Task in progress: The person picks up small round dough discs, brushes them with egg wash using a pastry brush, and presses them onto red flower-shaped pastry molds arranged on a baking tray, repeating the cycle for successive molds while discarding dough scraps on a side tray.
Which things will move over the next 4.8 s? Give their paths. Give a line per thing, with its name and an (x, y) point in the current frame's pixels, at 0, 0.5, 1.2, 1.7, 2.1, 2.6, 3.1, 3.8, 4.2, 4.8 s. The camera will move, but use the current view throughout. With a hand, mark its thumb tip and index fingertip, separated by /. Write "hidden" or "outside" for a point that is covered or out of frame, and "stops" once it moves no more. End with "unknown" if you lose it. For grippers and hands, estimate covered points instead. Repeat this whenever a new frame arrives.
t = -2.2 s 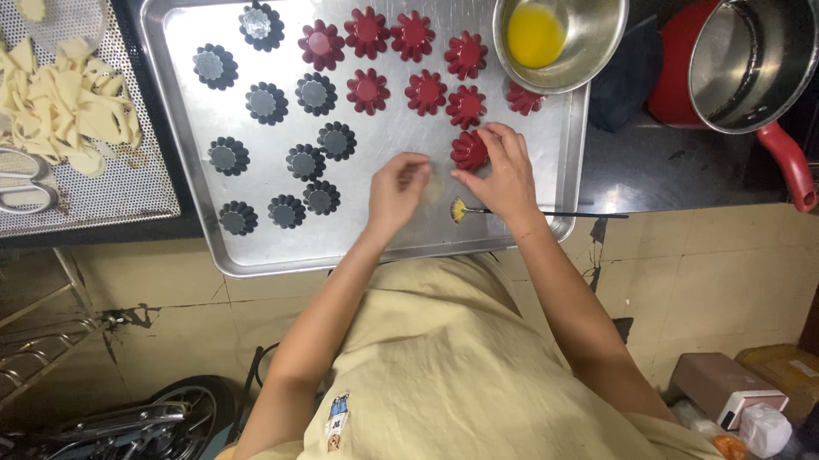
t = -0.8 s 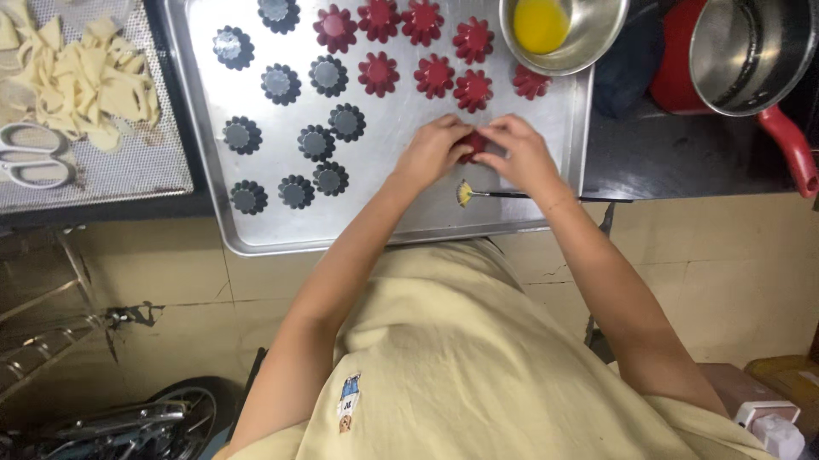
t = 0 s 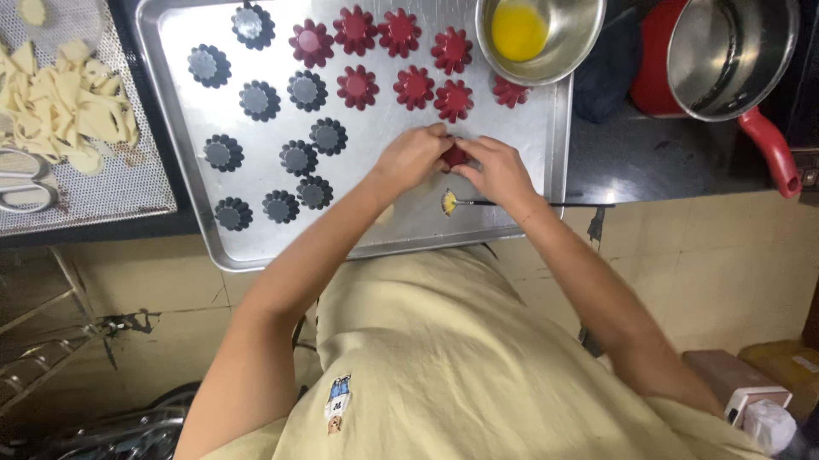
red flower-shaped mold: (453, 101) (453, 101) (453, 101) (453, 101) (453, 101) (453, 101) (449, 100) (409, 153) stops
round dough disc: (422, 181) (422, 181) (422, 181) (422, 181) (424, 181) (419, 174) (382, 180) (411, 172) (410, 164) (409, 162)
left hand: (444, 168)/(448, 147) (440, 160)/(444, 148) (443, 159)/(449, 136) (415, 192)/(413, 173) (415, 183)/(415, 173) (406, 196)/(411, 186) (375, 186)/(372, 182) (405, 170)/(402, 163) (402, 163)/(396, 156) (402, 163)/(398, 158)
right hand: (457, 168)/(460, 142) (467, 163)/(465, 146) (460, 161)/(464, 135) (453, 172)/(453, 153) (446, 120)/(465, 75) (465, 172)/(450, 178) (440, 122)/(456, 81) (422, 171)/(424, 168) (422, 158)/(426, 159) (413, 161)/(425, 161)

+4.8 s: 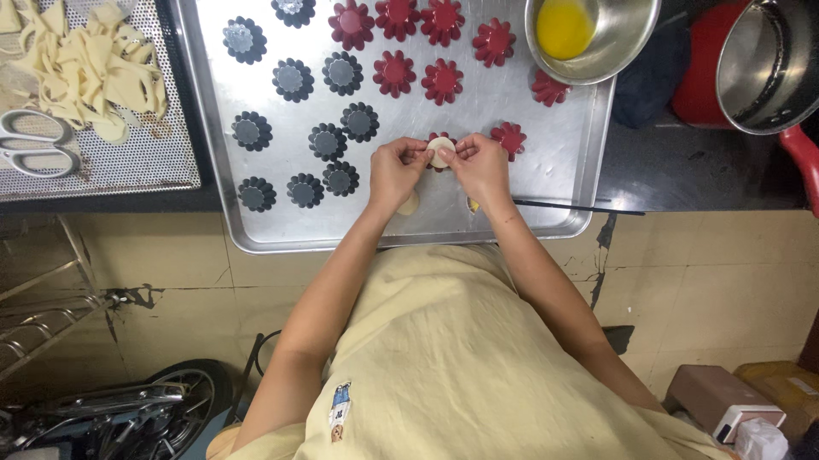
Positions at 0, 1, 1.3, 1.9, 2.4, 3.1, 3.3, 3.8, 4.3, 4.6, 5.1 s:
red flower-shaped mold: (442, 80) (442, 80) (442, 80) (448, 73) (458, 88) (438, 148) (436, 147) (433, 146) (436, 148) (436, 149) (429, 148)
left hand: (430, 152)/(426, 147) (415, 142)/(427, 142) (413, 143)/(421, 143) (431, 136)/(414, 150) (428, 117)/(424, 107) (394, 155)/(393, 142) (390, 153)/(390, 142) (436, 153)/(418, 150) (435, 153)/(416, 153) (436, 157)/(418, 155) (424, 151)/(412, 160)
right hand: (441, 151)/(453, 153) (435, 150)/(459, 150) (437, 146)/(461, 146) (445, 94)/(460, 52) (442, 112)/(447, 75) (437, 172)/(449, 123) (435, 171)/(445, 122) (438, 167)/(433, 131) (443, 154)/(454, 139) (439, 153)/(453, 143) (432, 171)/(438, 122)

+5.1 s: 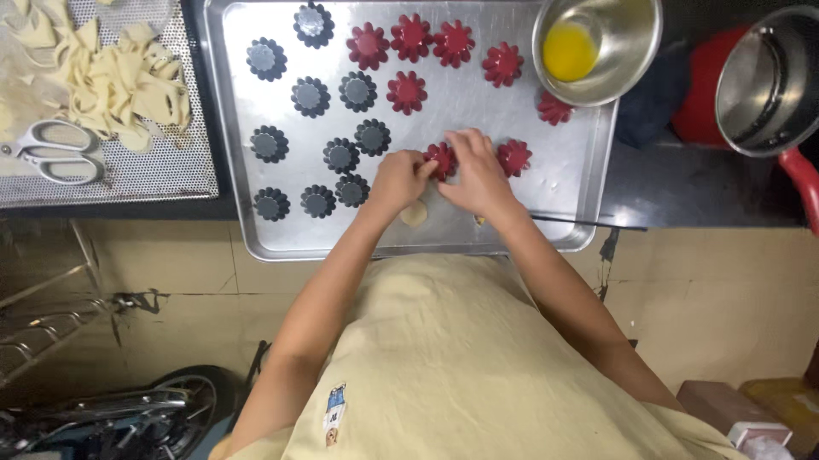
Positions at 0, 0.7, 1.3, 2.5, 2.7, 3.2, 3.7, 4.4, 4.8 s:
red flower-shaped mold: (440, 160) (455, 119) stops
round dough disc: (413, 213) (413, 213) (420, 207) (421, 198) (428, 192) (460, 182) (468, 232) (449, 190) (446, 187)
round dough disc: hidden hidden hidden hidden hidden (503, 176) (500, 226) (527, 217) (492, 213)
left hand: (434, 162)/(422, 171) (395, 146)/(393, 139) (412, 214)/(419, 195) (410, 189)/(405, 186) (417, 186)/(413, 183) (446, 174)/(447, 167) (460, 237)/(458, 219) (451, 191)/(447, 167) (469, 216)/(479, 206)
right hand: (443, 182)/(449, 135) (502, 165)/(512, 155) (488, 213)/(493, 212) (423, 201)/(417, 183) (437, 200)/(434, 180) (511, 175)/(508, 170) (498, 240)/(508, 231) (541, 220)/(564, 194) (503, 219)/(533, 212)

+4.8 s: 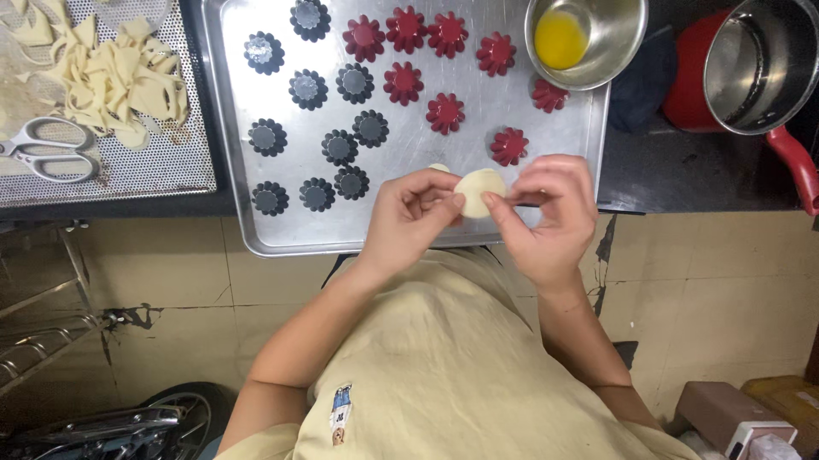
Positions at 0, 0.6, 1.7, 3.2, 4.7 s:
round dough disc: (480, 193) (447, 191) (408, 198) (406, 178) (412, 180)
black-handled pastry brush: (557, 207) (557, 207) (559, 208) (548, 185) (498, 232)
left hand: (459, 199)/(468, 189) (442, 205)/(446, 195) (398, 208)/(393, 199) (410, 178)/(404, 160) (392, 178)/(390, 175)
right hand: (491, 197)/(518, 187) (458, 206)/(454, 189) (545, 215)/(556, 203) (518, 177)/(517, 179) (469, 215)/(467, 211)

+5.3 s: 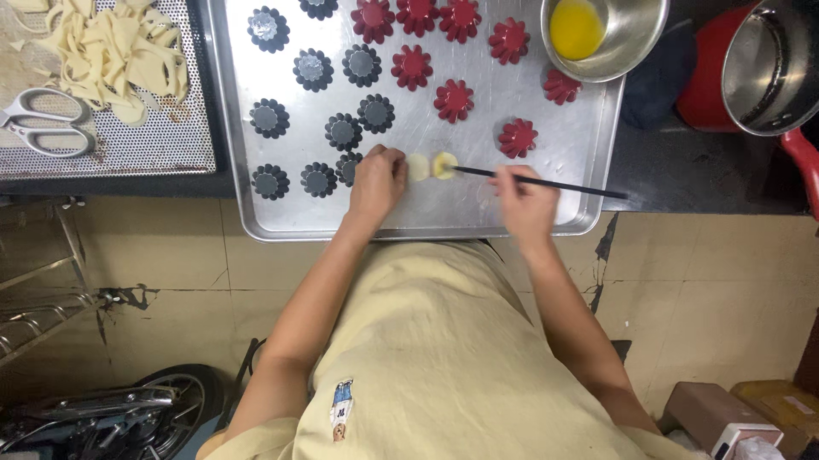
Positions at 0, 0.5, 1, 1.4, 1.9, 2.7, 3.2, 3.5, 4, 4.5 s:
round dough disc: (444, 165) (444, 165) (444, 165) (444, 165) (444, 165) (444, 165) (456, 152) (446, 171) stops
black-handled pastry brush: (530, 180) (572, 178) (533, 168) (505, 216) (475, 211) (573, 206) (654, 127) (655, 115) (532, 218) (561, 232)
left hand: (401, 164)/(401, 159) (399, 180)/(407, 169) (391, 159)/(390, 158) (393, 160)/(391, 157) (390, 160)/(389, 157) (433, 172)/(438, 161) (436, 174)/(443, 166) (422, 175)/(427, 166) (431, 163)/(427, 157) (430, 161)/(427, 157)
right hand: (504, 168)/(499, 170) (553, 164)/(543, 167) (499, 158)/(497, 161) (475, 199)/(471, 193) (459, 199)/(455, 193) (554, 181)/(548, 176) (643, 107)/(646, 104) (641, 93)/(640, 92) (510, 207)/(508, 198) (528, 220)/(526, 213)

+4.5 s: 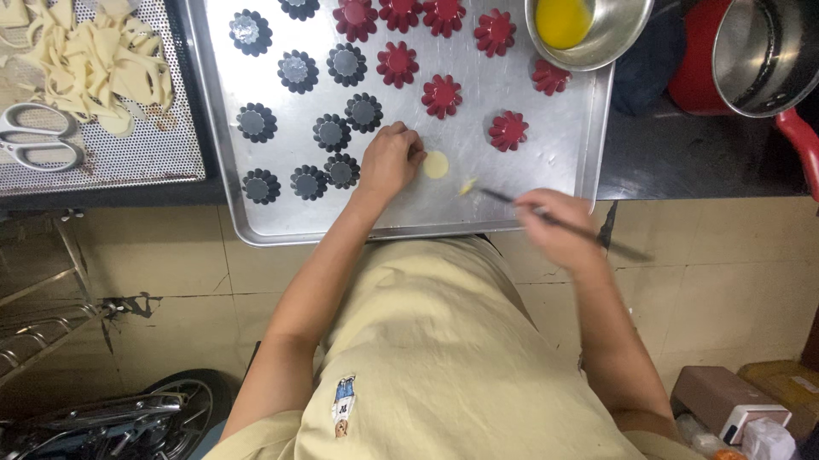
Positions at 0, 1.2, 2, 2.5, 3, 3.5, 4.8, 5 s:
red flower-shaped mold: (442, 96) (437, 97) (437, 119) stops
round dough disc: (435, 164) (430, 166) (438, 126) stops
black-handled pastry brush: (553, 220) (540, 156) stops
left hand: (419, 154)/(417, 150) (425, 170)/(424, 164) (429, 127)/(426, 122) (431, 127)/(422, 125) (431, 126)/(422, 124) (424, 117)/(419, 124) (433, 120)/(421, 128) (433, 122)/(422, 130)
right hand: (519, 209)/(517, 202) (432, 124)/(442, 73) (447, 127)/(451, 127) (448, 127)/(451, 127) (445, 127)/(451, 127) stops

